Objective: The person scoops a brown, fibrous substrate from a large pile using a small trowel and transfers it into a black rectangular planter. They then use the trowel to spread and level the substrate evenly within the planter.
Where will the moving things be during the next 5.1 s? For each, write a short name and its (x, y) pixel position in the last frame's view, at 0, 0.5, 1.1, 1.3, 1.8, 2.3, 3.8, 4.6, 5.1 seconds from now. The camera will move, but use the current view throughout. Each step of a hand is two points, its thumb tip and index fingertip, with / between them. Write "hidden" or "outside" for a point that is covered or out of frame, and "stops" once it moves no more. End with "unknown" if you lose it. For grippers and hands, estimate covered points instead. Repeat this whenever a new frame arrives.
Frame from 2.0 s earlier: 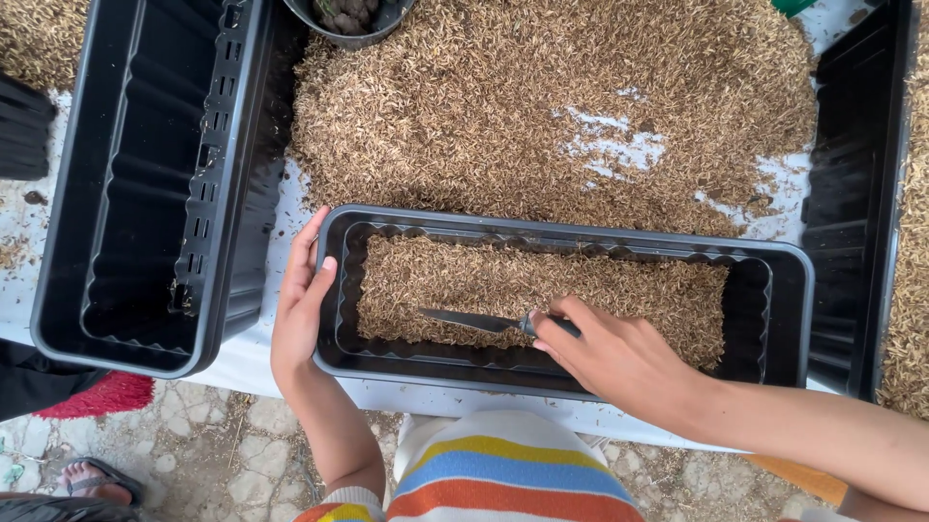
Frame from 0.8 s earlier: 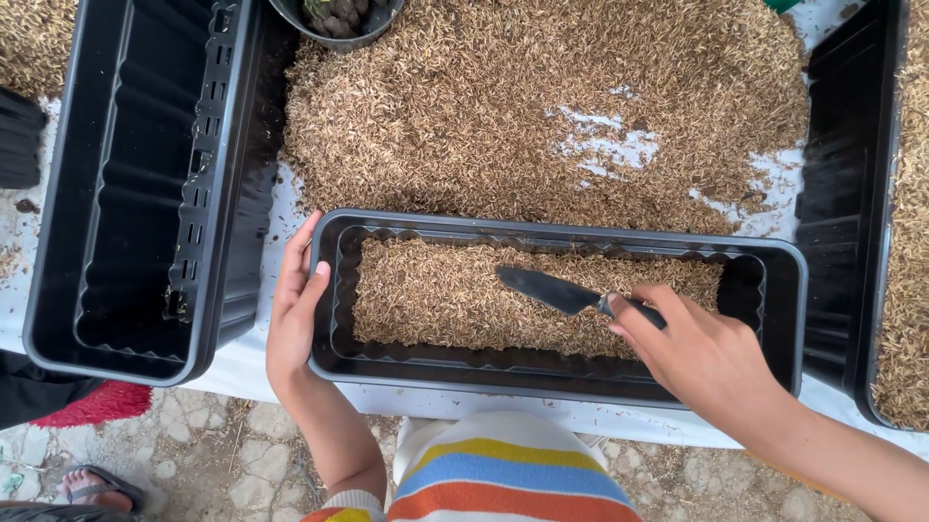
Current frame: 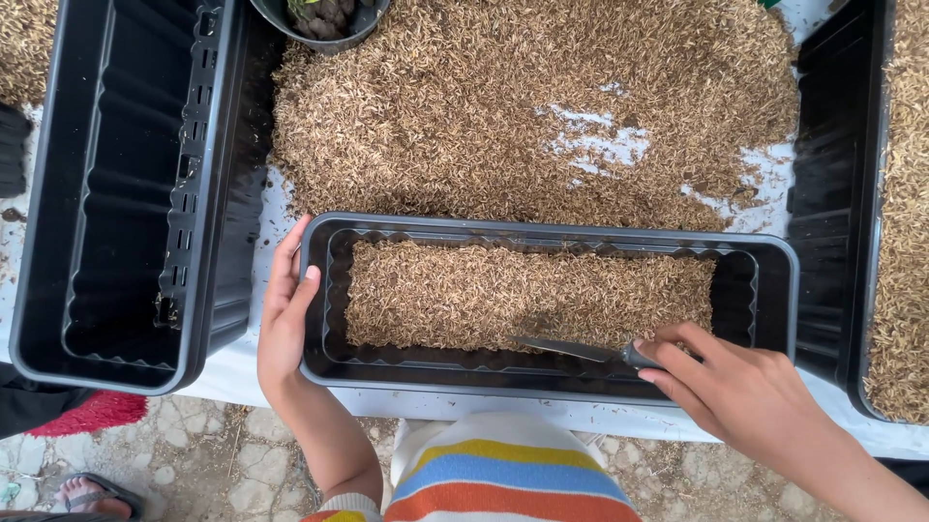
small black garden trowel: (607, 355) (638, 307) (642, 324) (653, 351) (685, 354) (725, 319) (725, 361) (731, 367) (761, 327)
right hand: (650, 378)/(649, 356) (675, 337)/(681, 313) (682, 358)/(690, 334) (702, 380)/(697, 352) (732, 384)/(730, 358) (756, 353)/(775, 331) (773, 393)/(756, 348) (761, 407)/(774, 353) (782, 362)/(819, 331)

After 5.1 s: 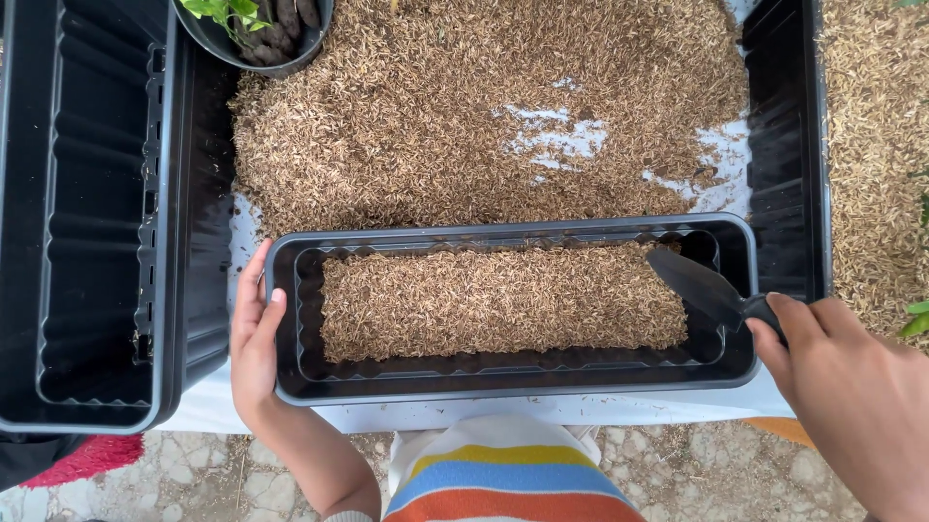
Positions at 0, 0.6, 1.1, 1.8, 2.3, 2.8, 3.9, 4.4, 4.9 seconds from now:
small black garden trowel: (726, 303) (807, 309) (729, 217) (425, 262) (429, 268) (382, 267) (321, 279) (310, 336) (314, 346)
right hand: (748, 336)/(781, 302) (850, 350)/(862, 299) (673, 295)/(668, 233) (446, 268)/(422, 242) (443, 276)/(420, 252) (391, 275)/(370, 250) (338, 286)/(314, 262) (332, 340)/(304, 323) (328, 360)/(302, 339)

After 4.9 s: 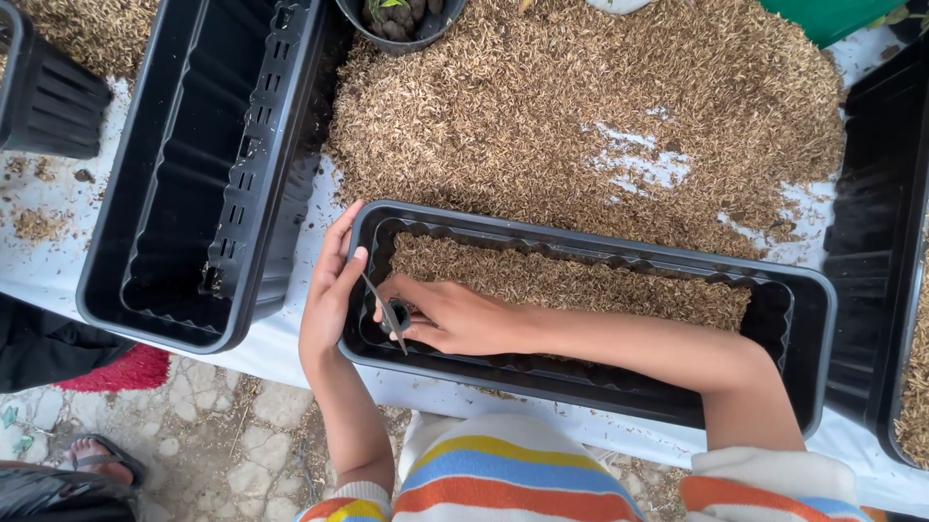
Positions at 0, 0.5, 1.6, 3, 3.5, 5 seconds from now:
small black garden trowel: (389, 313) (408, 286) (490, 319) (609, 313) (707, 325) (754, 348)
right hand: (399, 329)/(379, 304) (416, 317)/(396, 288) (500, 339)/(480, 311) (599, 341)/(580, 310) (663, 346)/(652, 324) (749, 385)/(758, 346)

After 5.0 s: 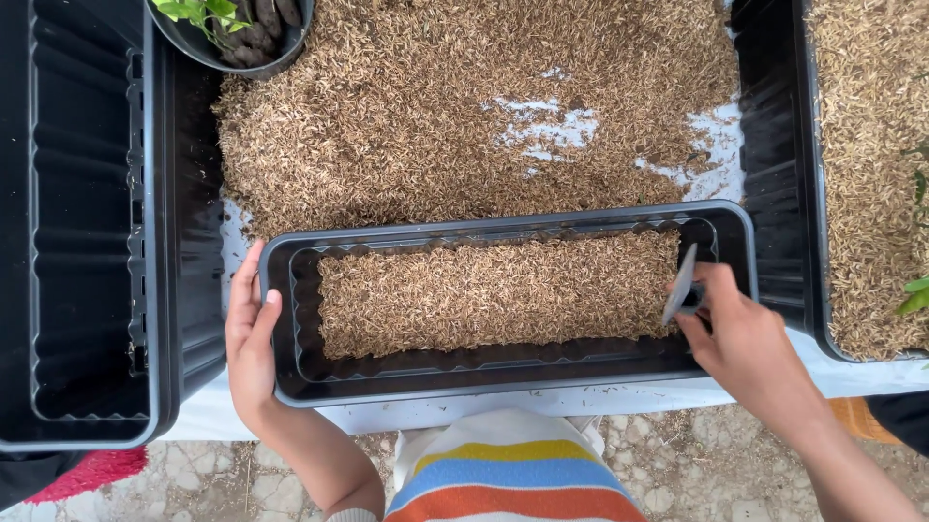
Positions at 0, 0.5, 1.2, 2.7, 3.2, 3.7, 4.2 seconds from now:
small black garden trowel: (684, 289) (693, 234) (660, 249) (547, 271) (478, 278) (420, 280) (348, 284)
right hand: (687, 325)/(687, 285) (659, 270)/(675, 239) (658, 267)/(665, 242) (510, 283)/(507, 254) (465, 288)/(450, 251) (427, 285)/(403, 263) (381, 294)/(359, 272)

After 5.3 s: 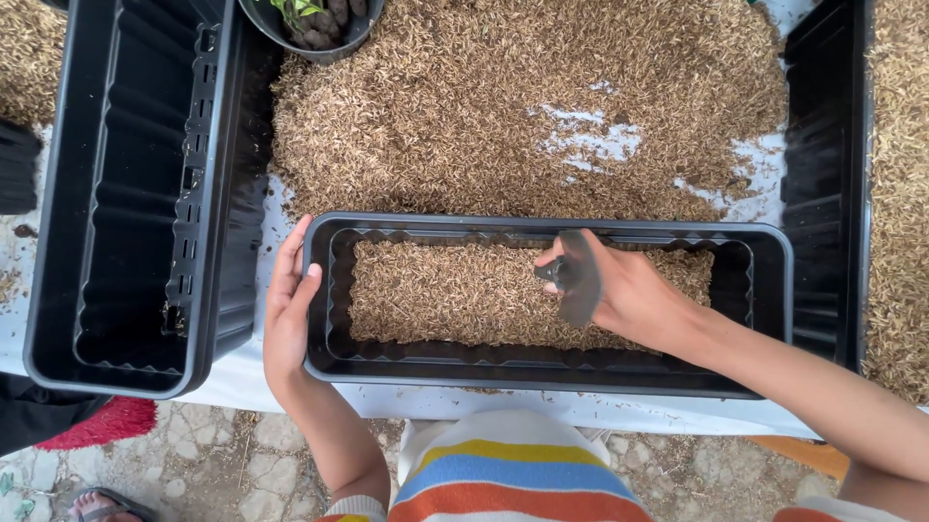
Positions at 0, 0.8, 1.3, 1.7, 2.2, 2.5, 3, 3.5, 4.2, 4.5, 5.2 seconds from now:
small black garden trowel: (572, 276) (726, 285) (729, 314) (761, 277) (730, 264) (769, 272) (685, 280) (585, 298) (523, 288) (529, 280) (494, 273)
right hand: (565, 295)/(557, 263) (663, 307)/(673, 281) (693, 345)/(710, 314) (712, 297)/(716, 277) (683, 282)/(688, 259) (720, 286)/(734, 272) (649, 308)/(653, 283) (576, 326)/(569, 293) (525, 314)/(514, 278) (528, 303)/(517, 267) (498, 292)/(484, 266)

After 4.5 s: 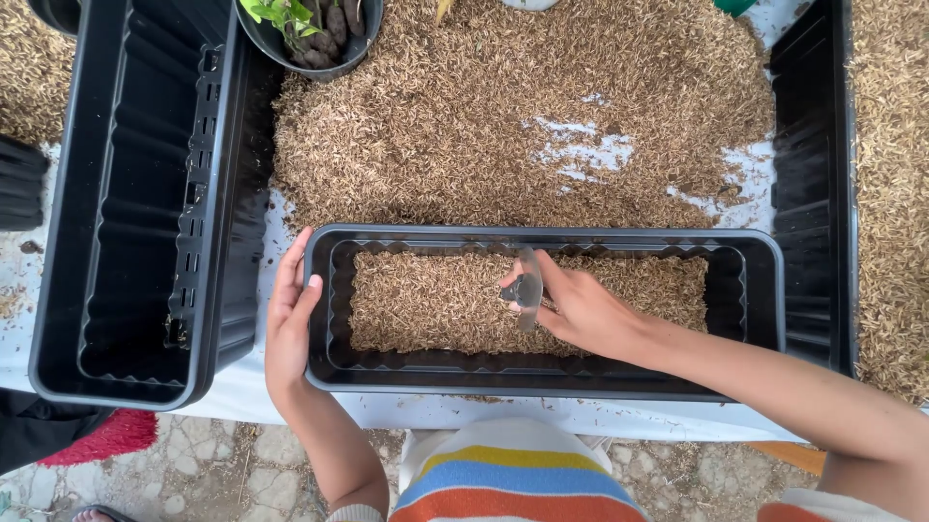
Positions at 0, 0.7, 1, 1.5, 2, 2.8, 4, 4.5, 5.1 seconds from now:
small black garden trowel: (525, 289) (491, 282) (484, 288) (610, 180) (619, 124) (571, 159) (597, 134) (674, 196) (519, 194)
right hand: (526, 311)/(514, 276) (496, 301)/(482, 275) (484, 315)/(475, 283) (543, 252)/(527, 222) (654, 153)/(639, 153) (641, 173)/(625, 170) (632, 162)/(635, 135) (714, 192)/(730, 211) (515, 199)/(516, 175)

